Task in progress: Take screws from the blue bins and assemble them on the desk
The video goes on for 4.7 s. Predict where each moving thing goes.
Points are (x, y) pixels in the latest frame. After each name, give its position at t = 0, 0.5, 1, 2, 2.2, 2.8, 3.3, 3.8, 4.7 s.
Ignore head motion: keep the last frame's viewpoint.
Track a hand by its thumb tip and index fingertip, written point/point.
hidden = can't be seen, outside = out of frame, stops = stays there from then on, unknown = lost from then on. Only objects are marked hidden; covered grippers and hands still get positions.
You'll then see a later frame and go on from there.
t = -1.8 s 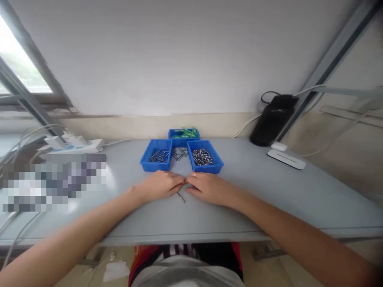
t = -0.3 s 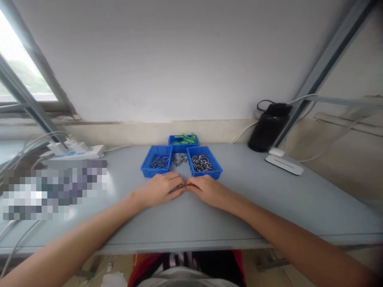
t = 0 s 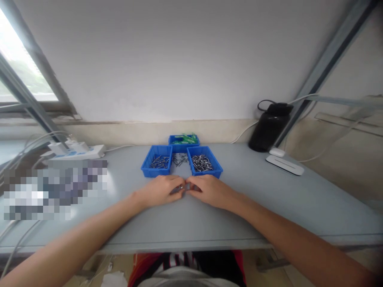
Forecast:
small dark metal screw: (180, 188) (182, 187) (183, 186) (187, 187) (185, 185) (185, 183) (185, 183) (184, 179) hidden
left hand: (182, 191)/(183, 190) (183, 189)/(183, 188) (182, 188)/(182, 188) (184, 188)/(179, 190) (182, 188)/(177, 191) (180, 183)/(174, 187) (181, 185)/(175, 187) (179, 182)/(174, 186) (175, 188)/(170, 192)
right hand: (188, 191)/(188, 190) (189, 188)/(190, 194) (190, 185)/(191, 190) (190, 188)/(194, 193) (191, 183)/(193, 188) (191, 185)/(195, 188) (191, 186)/(196, 191) (192, 185)/(191, 186) (176, 158)/(175, 159)

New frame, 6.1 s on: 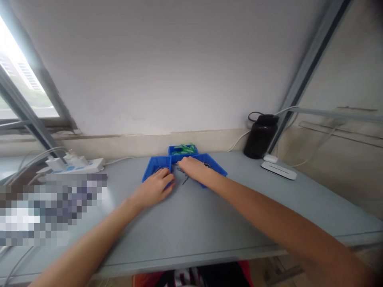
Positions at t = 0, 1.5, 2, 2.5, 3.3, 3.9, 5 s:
left hand: (173, 184)/(174, 183) (185, 199)/(179, 202) (183, 197)/(179, 199) (186, 197)/(184, 198) (184, 201)/(182, 201) (187, 200)/(186, 201) (183, 198)/(178, 200)
right hand: (184, 167)/(182, 170) (191, 192)/(192, 195) (192, 195)/(191, 198) (193, 195)/(192, 198) (192, 197)/(193, 200) (191, 201)/(192, 205) (193, 198)/(190, 199)

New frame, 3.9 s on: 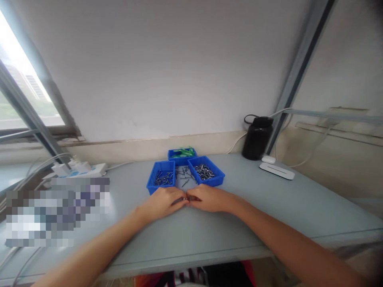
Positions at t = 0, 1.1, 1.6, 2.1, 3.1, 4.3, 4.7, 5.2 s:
left hand: (185, 201)/(184, 202) (182, 199)/(177, 202) (181, 196)/(176, 201) (184, 199)/(184, 200) (184, 200)/(178, 203) (186, 199)/(185, 201) (186, 203)/(186, 203) (186, 204)/(180, 202)

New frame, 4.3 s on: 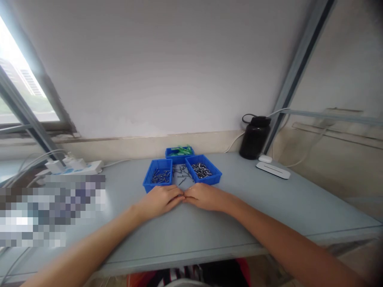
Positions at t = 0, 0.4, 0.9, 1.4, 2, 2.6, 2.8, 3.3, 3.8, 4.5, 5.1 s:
small dark metal screw: (184, 197) (182, 196) (181, 199) (185, 197) (183, 189) hidden hidden hidden hidden hidden hidden
left hand: (182, 198)/(181, 199) (182, 201)/(183, 201) (182, 202)/(177, 201) (181, 198)/(180, 201) (176, 190)/(172, 195) (172, 187)/(173, 187) (168, 184)/(174, 184) (170, 184)/(170, 182) (176, 199)/(175, 201) (175, 202)/(170, 203) (178, 202)/(179, 201)
right hand: (184, 199)/(185, 203) (186, 201)/(187, 205) (186, 199)/(186, 203) (187, 200)/(187, 201) (184, 191)/(191, 196) (191, 173)/(187, 171) (182, 193)/(170, 187) (184, 192)/(177, 194) (180, 194)/(181, 196) (183, 193)/(180, 196) (183, 196)/(184, 198)

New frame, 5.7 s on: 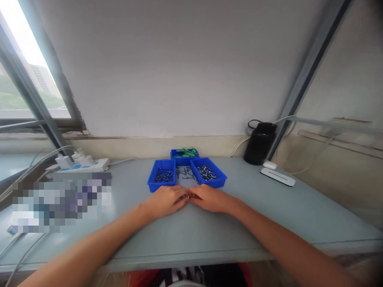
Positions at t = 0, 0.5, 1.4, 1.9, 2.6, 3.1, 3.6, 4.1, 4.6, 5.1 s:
right hand: (190, 199)/(191, 202) (191, 197)/(194, 200) (192, 196)/(192, 201) (192, 202)/(192, 204) (193, 197)/(196, 204) (190, 197)/(194, 204) (192, 198)/(194, 201) (192, 197)/(196, 204) (192, 196)/(199, 203) (192, 194)/(193, 197)

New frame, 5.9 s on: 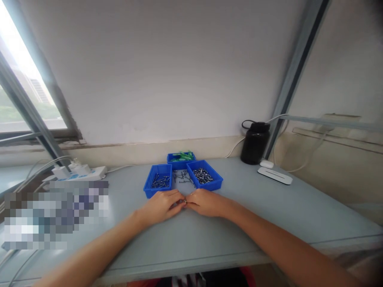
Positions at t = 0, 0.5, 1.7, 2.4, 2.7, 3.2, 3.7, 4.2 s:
left hand: (184, 204)/(183, 204) (179, 202)/(179, 202) (178, 208)/(173, 212) (176, 205)/(173, 208) (177, 203)/(175, 206) (178, 200)/(173, 206) (181, 201)/(176, 206) (181, 200)/(178, 204)
right hand: (185, 205)/(187, 210) (185, 203)/(186, 204) (180, 185)/(178, 185) (181, 198)/(181, 200) (180, 199)/(181, 200) (183, 199)/(186, 205) (183, 200)/(187, 204) (185, 203)/(187, 206)

